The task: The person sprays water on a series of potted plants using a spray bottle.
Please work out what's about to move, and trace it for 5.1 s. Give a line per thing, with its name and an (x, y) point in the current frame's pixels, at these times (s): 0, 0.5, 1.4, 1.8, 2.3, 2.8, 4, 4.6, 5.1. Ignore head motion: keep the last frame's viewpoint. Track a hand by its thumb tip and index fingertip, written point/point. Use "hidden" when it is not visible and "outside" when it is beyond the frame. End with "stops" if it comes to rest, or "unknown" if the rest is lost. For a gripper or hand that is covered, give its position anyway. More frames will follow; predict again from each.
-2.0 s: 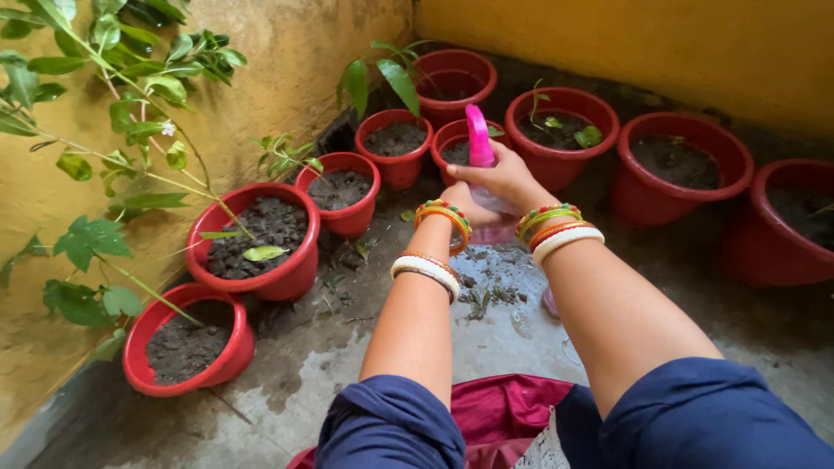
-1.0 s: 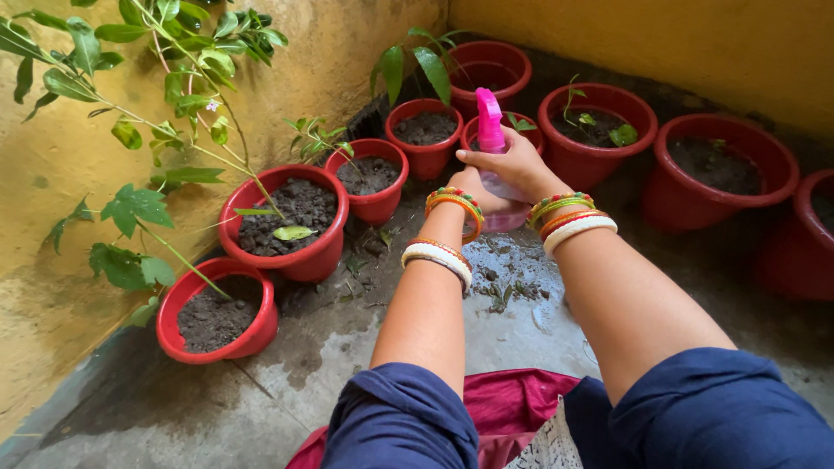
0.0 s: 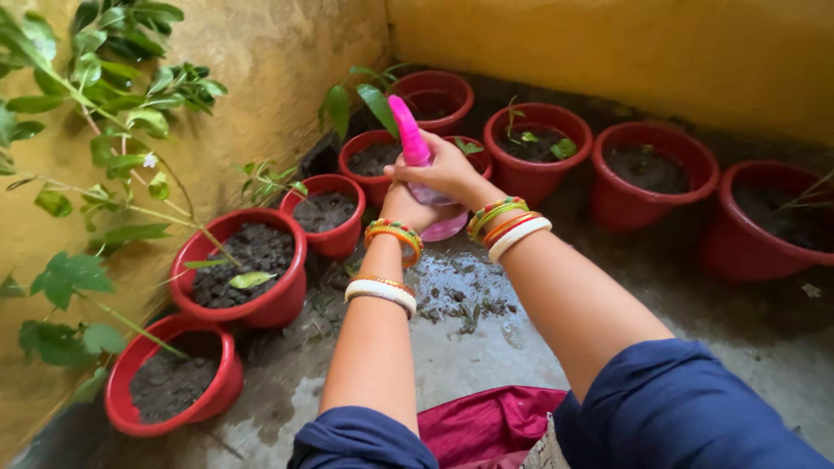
large spray bottle with pink trigger head: (425, 176) (439, 184) stops
left hand: (466, 208)/(429, 152) (477, 215)/(459, 181) (474, 218)/(460, 183) stops
right hand: (390, 175)/(397, 152) (408, 184)/(422, 148) (409, 182)/(421, 163) stops

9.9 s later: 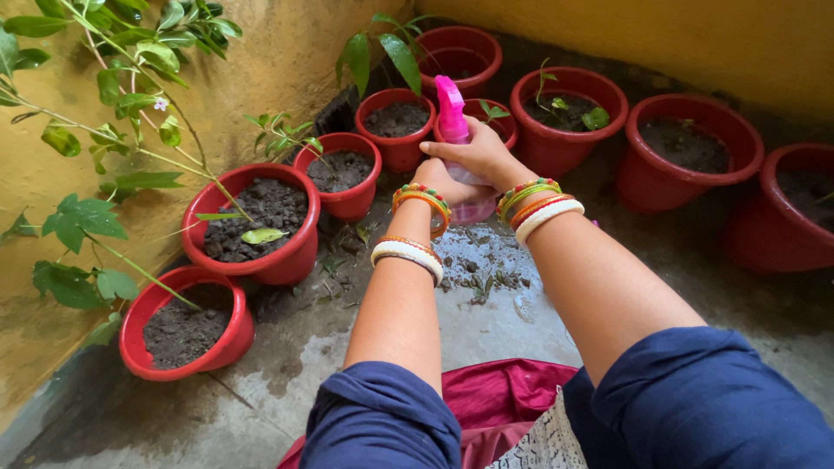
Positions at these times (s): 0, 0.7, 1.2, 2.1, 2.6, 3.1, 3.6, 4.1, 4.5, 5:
large spray bottle with pink trigger head: (460, 154) (459, 155) (443, 147) (373, 161) (373, 163) (367, 165) (338, 165) (321, 169) (311, 174) (304, 183)
left hand: (493, 196)/(475, 157) (491, 197)/(475, 159) (485, 186)/(467, 150) (424, 193)/(401, 165) (424, 192)/(399, 165) (418, 192)/(390, 164) (396, 194)/(357, 151) (380, 195)/(338, 163) (377, 198)/(332, 164) (367, 206)/(320, 172)
right hand: (427, 150)/(439, 134) (427, 150)/(441, 135) (408, 143)/(423, 124) (334, 164)/(351, 134) (335, 167)/(351, 137) (327, 171)/(341, 137) (292, 176)/(306, 135) (275, 182)/(289, 143) (266, 189)/(274, 143) (258, 197)/(268, 148)

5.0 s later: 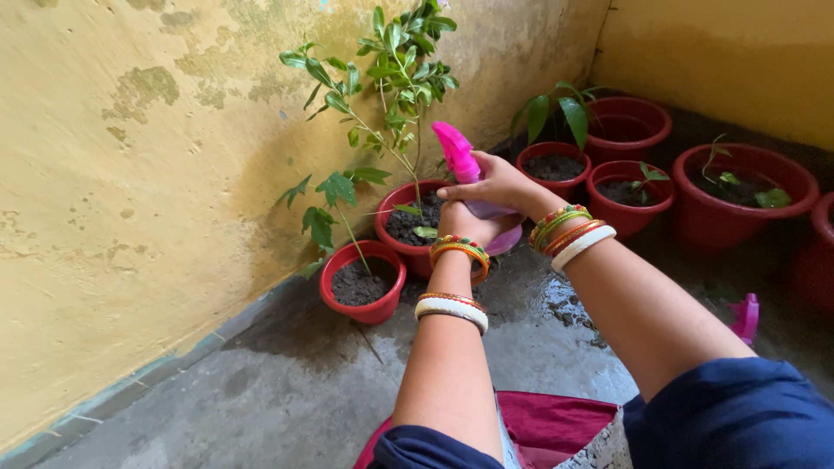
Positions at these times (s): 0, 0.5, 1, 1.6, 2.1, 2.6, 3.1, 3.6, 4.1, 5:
large spray bottle with pink trigger head: (478, 193) (478, 189) (484, 189) (444, 238) (429, 263) (432, 264) (451, 208) (463, 200) (470, 196) (431, 263)
left hand: (526, 218)/(492, 187) (526, 219)/(492, 186) (528, 223)/(495, 187) (493, 267)/(455, 228) (475, 287)/(444, 263) (479, 290)/(444, 253) (491, 255)/(464, 205) (501, 255)/(482, 201) (510, 247)/(493, 196) (478, 290)/(444, 257)
right hand: (444, 196)/(454, 164) (443, 191)/(455, 161) (447, 188)/(461, 160) (403, 242)/(416, 202) (389, 269)/(401, 227) (390, 268)/(403, 221) (404, 203)/(422, 172) (418, 190)/(436, 170) (424, 188)/(440, 168) (384, 264)/(397, 225)

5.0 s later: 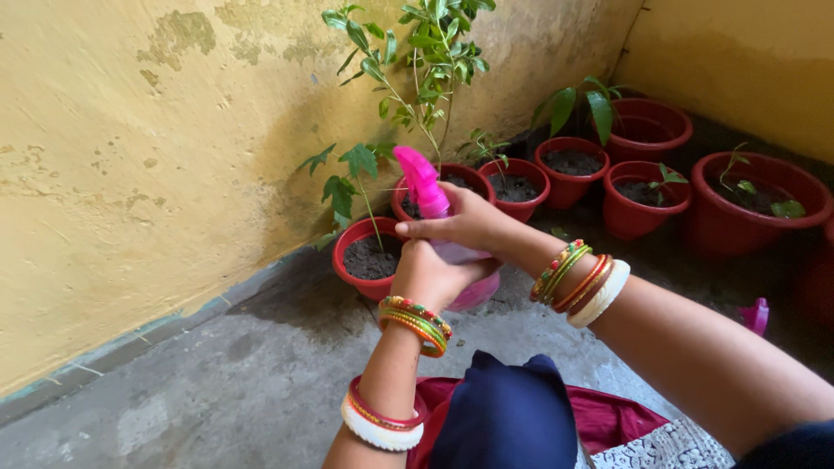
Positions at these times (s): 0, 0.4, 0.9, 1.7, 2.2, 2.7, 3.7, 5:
large spray bottle with pink trigger head: (448, 234) (438, 243) (441, 245) (447, 246) (442, 248) (439, 250) (503, 183) (573, 185)
left hand: (495, 264)/(461, 230) (484, 272)/(454, 241) (486, 275)/(456, 241) (491, 278)/(464, 241) (487, 280)/(456, 244) (485, 283)/(455, 243) (541, 240)/(508, 192) (620, 225)/(583, 188)
right hand: (403, 231)/(415, 195) (394, 243)/(404, 204) (396, 247)/(406, 206) (402, 248)/(416, 202) (397, 248)/(408, 206) (395, 249)/(407, 210) (460, 173)/(479, 152) (534, 176)/(549, 153)

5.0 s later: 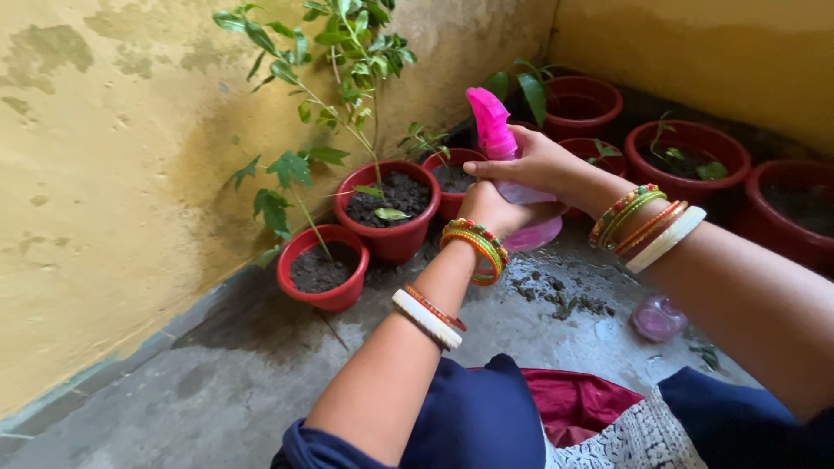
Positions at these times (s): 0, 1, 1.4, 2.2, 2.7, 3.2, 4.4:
large spray bottle with pink trigger head: (512, 173) (517, 183) (523, 182) (608, 134) (620, 138) (644, 142) (704, 203)
left hand: (560, 208)/(523, 175) (563, 205)/(519, 175) (569, 204)/(528, 183) (649, 171)/(634, 144) (663, 174)/(651, 145) (691, 184)/(671, 153) (750, 238)/(730, 212)
right hand: (471, 170)/(486, 144) (481, 183)/(490, 157) (487, 182)/(497, 159) (570, 121)/(586, 114) (583, 126)/(595, 119) (603, 132)/(616, 121) (662, 187)/(675, 181)

